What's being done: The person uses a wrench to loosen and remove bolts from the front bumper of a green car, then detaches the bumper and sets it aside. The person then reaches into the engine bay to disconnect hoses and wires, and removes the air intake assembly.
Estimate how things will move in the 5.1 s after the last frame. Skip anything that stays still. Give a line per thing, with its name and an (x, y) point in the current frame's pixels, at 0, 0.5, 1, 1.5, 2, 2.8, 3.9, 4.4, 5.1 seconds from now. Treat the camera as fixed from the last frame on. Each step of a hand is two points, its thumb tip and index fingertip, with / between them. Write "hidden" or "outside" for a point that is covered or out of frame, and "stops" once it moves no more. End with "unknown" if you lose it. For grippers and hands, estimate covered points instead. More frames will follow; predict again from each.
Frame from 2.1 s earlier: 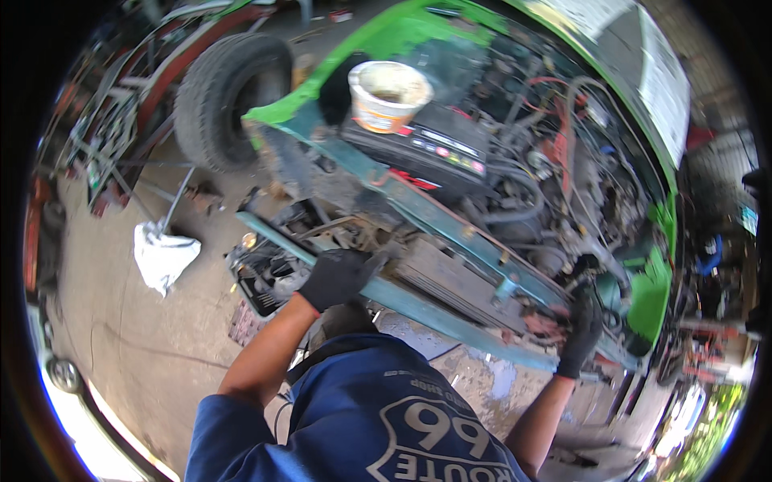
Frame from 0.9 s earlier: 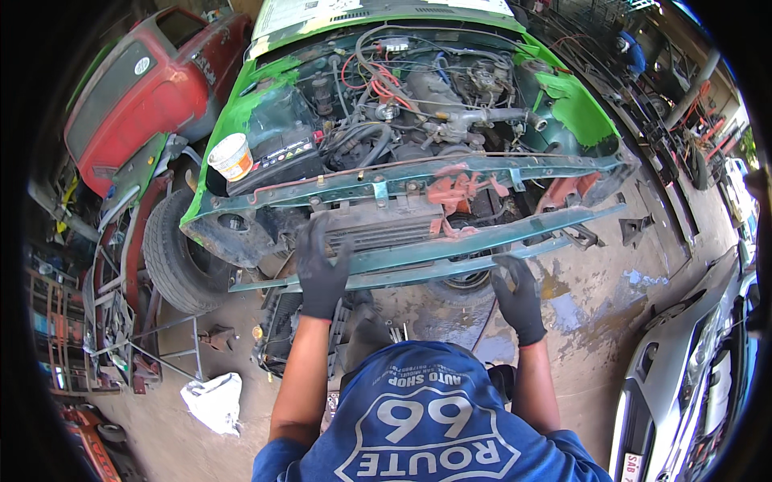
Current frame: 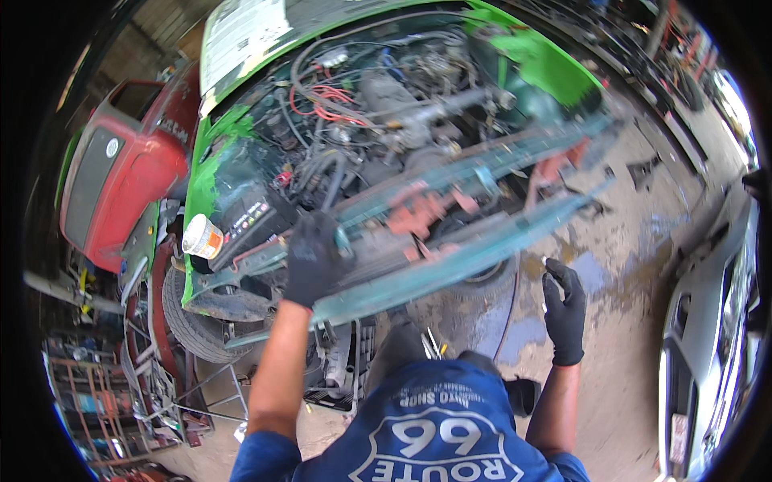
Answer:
left hand: (348, 250)/(333, 212) (310, 249)/(299, 226) (300, 238)/(294, 231) (304, 210)/(298, 205) (338, 225)/(331, 217) (288, 320)/(282, 317) (324, 317)/(318, 312) (418, 441)/(427, 448) (433, 475)/(441, 467)
right hand: (548, 282)/(551, 265) (455, 168)/(464, 156) (447, 164)/(466, 160) (469, 172)/(475, 163) (443, 156)/(457, 155) (485, 164)/(485, 160) (501, 153)/(501, 149) (461, 146)/(462, 145) (461, 136)/(455, 120)

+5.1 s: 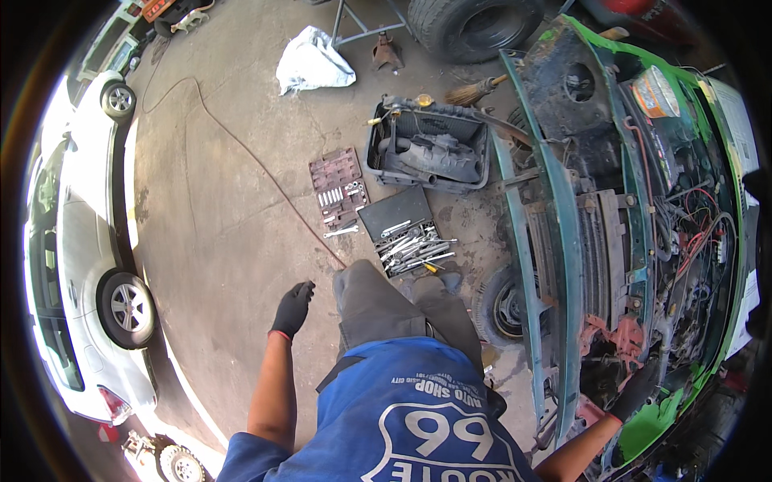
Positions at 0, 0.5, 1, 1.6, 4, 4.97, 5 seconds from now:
large steel combination wrench: hidden hidden hidden hidden (705, 191) (682, 169) (681, 171)
left hand: (307, 285)/(313, 289) (265, 321)/(268, 326) (336, 314)/(328, 306) (339, 320)/(331, 314) (489, 183)/(486, 173) (553, 167)/(540, 168) (554, 167)/(541, 168)
right hand: (646, 363)/(656, 359) (461, 316)/(464, 305) (372, 293)/(386, 290) (386, 268)/(387, 274) (706, 185)/(699, 180) (691, 160)/(687, 160) (691, 161)/(688, 165)

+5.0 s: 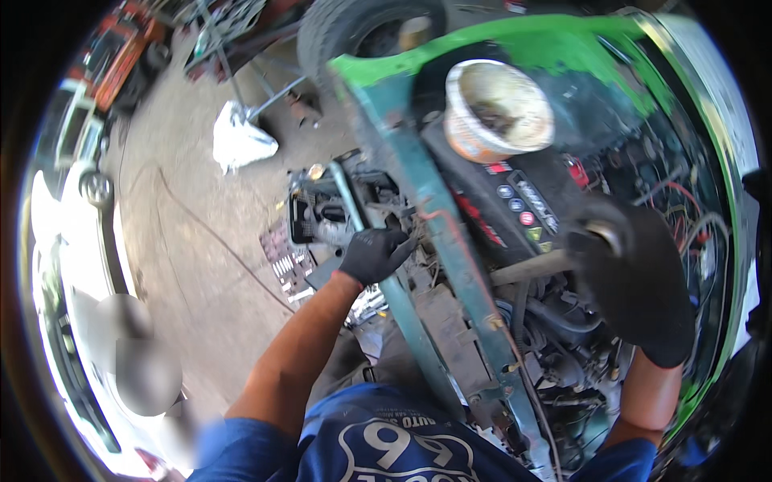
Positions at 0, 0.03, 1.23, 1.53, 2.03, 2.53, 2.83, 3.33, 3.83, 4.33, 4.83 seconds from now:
large steel combination wrench: (549, 261) (548, 264) (595, 319) (584, 307) (633, 316) (574, 277) (627, 333) (413, 452) (226, 285) (237, 335) (248, 327)
left hand: (412, 244)/(404, 244) (414, 243)/(406, 243) (416, 244)/(408, 242) (406, 246)/(398, 245) (369, 260)/(365, 248) (376, 260)/(375, 244) (359, 246)/(365, 237) (274, 294)/(325, 273) (227, 276)/(245, 277) (238, 344)/(240, 345) (248, 333)/(256, 329)
right hand: (571, 239)/(571, 231) (574, 240)/(575, 238) (692, 323)/(669, 297) (608, 340)/(585, 298) (600, 326)/(597, 284) (562, 298)/(554, 267) (707, 358)/(696, 332) outside (317, 411)/(330, 397) (362, 453)/(377, 450) (370, 458)/(377, 455)

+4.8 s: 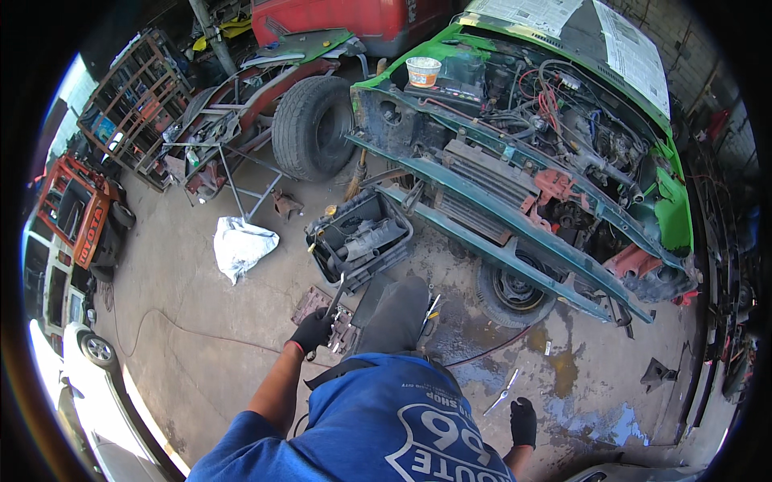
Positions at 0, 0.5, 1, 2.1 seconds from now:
large steel combination wrench: (329, 313) (384, 174) (415, 156) (435, 175)
left hand: (332, 316)/(338, 316) (374, 183)/(377, 173) (403, 160)/(408, 156) (418, 179)/(423, 176)
right hand: (513, 404)/(517, 401) (532, 377)/(536, 374) (588, 171)/(596, 166) (563, 174)/(568, 174)

